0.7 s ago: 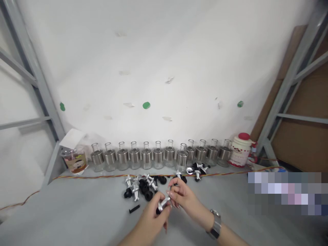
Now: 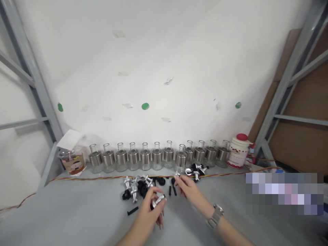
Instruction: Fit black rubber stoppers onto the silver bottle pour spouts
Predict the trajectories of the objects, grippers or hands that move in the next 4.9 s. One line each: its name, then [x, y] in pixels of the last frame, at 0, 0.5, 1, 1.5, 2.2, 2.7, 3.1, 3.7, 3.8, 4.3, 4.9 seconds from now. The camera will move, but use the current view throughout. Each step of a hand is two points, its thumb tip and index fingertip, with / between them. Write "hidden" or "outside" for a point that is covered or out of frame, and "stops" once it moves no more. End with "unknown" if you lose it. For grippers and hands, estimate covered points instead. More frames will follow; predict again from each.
silver pour spout with black base: [158, 200] [156, 198] [153, 195] [152, 195] [154, 197] [156, 198] [159, 201] [163, 207] [163, 207] [163, 212] [162, 203]
black plastic spout lever: [175, 190] [175, 189] [174, 190] [174, 188] [168, 194] [166, 193] [164, 203] [172, 203] [171, 205] [169, 205] [166, 193]
left hand: [166, 197]/[163, 193] [163, 196]/[164, 196] [161, 191]/[159, 188] [160, 193]/[156, 187] [161, 200]/[159, 195] [165, 198]/[162, 197] [165, 206]/[169, 209] [170, 208]/[166, 207] [172, 209]/[166, 207] [171, 207]/[172, 214] [165, 201]/[166, 206]
right hand: [174, 178]/[176, 187] [178, 191]/[172, 189] [182, 188]/[175, 188] [175, 190]/[175, 191] [169, 191]/[170, 189] [169, 189]/[168, 191] [171, 203]/[174, 195] [173, 191]/[176, 193] [174, 193]/[176, 196] [176, 197]/[174, 200] [170, 193]/[170, 194]

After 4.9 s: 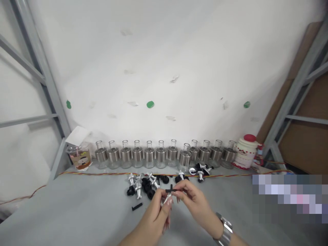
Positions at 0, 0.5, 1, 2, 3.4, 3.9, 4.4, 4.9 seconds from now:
silver pour spout with black base: [167, 200] [167, 203] [168, 203] [165, 208] [164, 212] stops
black plastic spout lever: [171, 191] [170, 200] [173, 202] [171, 201] stops
left hand: [170, 198]/[171, 203] [172, 203]/[173, 206] [169, 200]/[173, 210] [168, 195]/[169, 208] [167, 195]/[169, 211] [166, 195]/[169, 210] [167, 196]/[168, 209] [167, 193]/[168, 206]
right hand: [175, 190]/[175, 192] [177, 198]/[172, 200] [177, 201]/[172, 202] [177, 201]/[171, 200] [175, 199]/[172, 202] [176, 202]/[171, 205] [174, 199]/[171, 202] [175, 199]/[172, 203]

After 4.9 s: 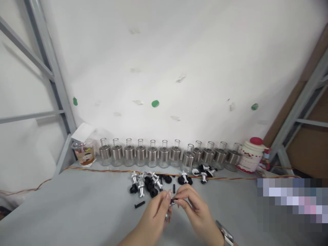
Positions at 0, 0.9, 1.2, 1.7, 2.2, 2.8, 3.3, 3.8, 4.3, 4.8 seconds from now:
silver pour spout with black base: [168, 210] [168, 210] [169, 209] [169, 211] [168, 211] [168, 211] [159, 201] [164, 213] [201, 168] hidden
black plastic spout lever: [174, 201] [175, 200] [176, 199] [174, 200] [173, 203] [173, 201] [163, 199] [169, 204] hidden hidden
left hand: [171, 192]/[172, 205] [170, 192]/[173, 205] [170, 194]/[172, 208] [170, 191]/[173, 208] [169, 193]/[174, 208] [171, 194]/[174, 210] [173, 193]/[162, 206] [169, 187]/[171, 200] [164, 184]/[166, 179] [160, 182]/[158, 176]
right hand: [179, 199]/[177, 203] [178, 203]/[173, 199] [179, 200]/[175, 198] [179, 197]/[178, 200] [179, 198]/[178, 203] [177, 196]/[178, 203] [186, 190]/[178, 187] [168, 208]/[166, 210] [206, 164]/[205, 163] [187, 181]/[183, 179]

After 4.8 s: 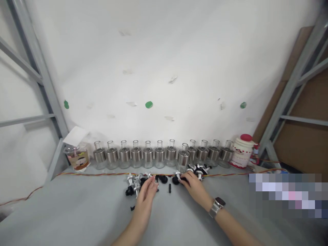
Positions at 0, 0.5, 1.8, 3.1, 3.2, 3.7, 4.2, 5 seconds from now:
silver pour spout: [178, 176] [171, 185] hidden [169, 188] [168, 189] [169, 195] [165, 195] [166, 194]
black rubber stopper: [184, 180] [172, 191] [159, 190] [161, 188] [161, 189] [165, 193] [162, 192] [163, 189]
left hand: [155, 183]/[154, 177] [167, 191]/[165, 184] [165, 189]/[161, 189] [164, 195]/[163, 180] [165, 196]/[163, 179] [165, 199]/[168, 184] [163, 198]/[164, 182] [162, 195]/[163, 182]
right hand: [182, 180]/[179, 179] [172, 187]/[173, 181] [196, 189]/[189, 187] [171, 193]/[167, 190] [172, 194]/[166, 194] [171, 202]/[170, 209] [165, 204]/[166, 206] [165, 202]/[164, 206]

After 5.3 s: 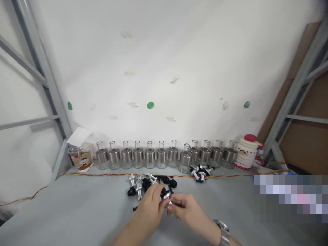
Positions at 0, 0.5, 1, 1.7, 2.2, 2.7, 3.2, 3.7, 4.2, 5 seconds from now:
silver pour spout: [168, 197] [168, 203] [166, 198] [148, 180] [147, 180] [163, 194] [169, 202] [169, 204] [168, 204] [149, 182]
left hand: [165, 199]/[165, 187] [168, 205]/[165, 189] [162, 196]/[165, 186] [148, 179]/[150, 178] [148, 180]/[151, 178] [164, 185]/[164, 188] [172, 192]/[170, 203] unknown
right hand: [167, 206]/[166, 212] [170, 213]/[169, 216] [169, 205]/[164, 206] [174, 194]/[167, 186] [161, 191]/[157, 192] [173, 186]/[171, 185] [171, 189]/[169, 193] [169, 192]/[170, 197] [170, 194]/[170, 197] [170, 195]/[168, 196]

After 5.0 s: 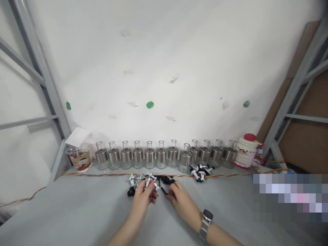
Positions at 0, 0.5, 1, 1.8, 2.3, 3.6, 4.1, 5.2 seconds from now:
black plastic spout lever: [164, 191] [163, 190] [167, 192] [170, 201] [170, 202] [160, 194] [170, 188] hidden
silver pour spout: [149, 182] [149, 185] [150, 186] [171, 198] [170, 198] [155, 206] [168, 198] [197, 168]
left hand: [157, 181]/[154, 182] [156, 183]/[154, 184] [160, 182]/[156, 188] [169, 205]/[171, 206] [172, 204]/[173, 209] [163, 187]/[158, 202] [162, 185]/[166, 189] [159, 193]/[158, 191]
right hand: [170, 195]/[168, 196] [168, 194]/[168, 195] [168, 191]/[169, 196] [179, 193]/[178, 199] [176, 193]/[177, 202] [179, 190]/[174, 190] [172, 188]/[175, 195] [177, 191]/[175, 187]

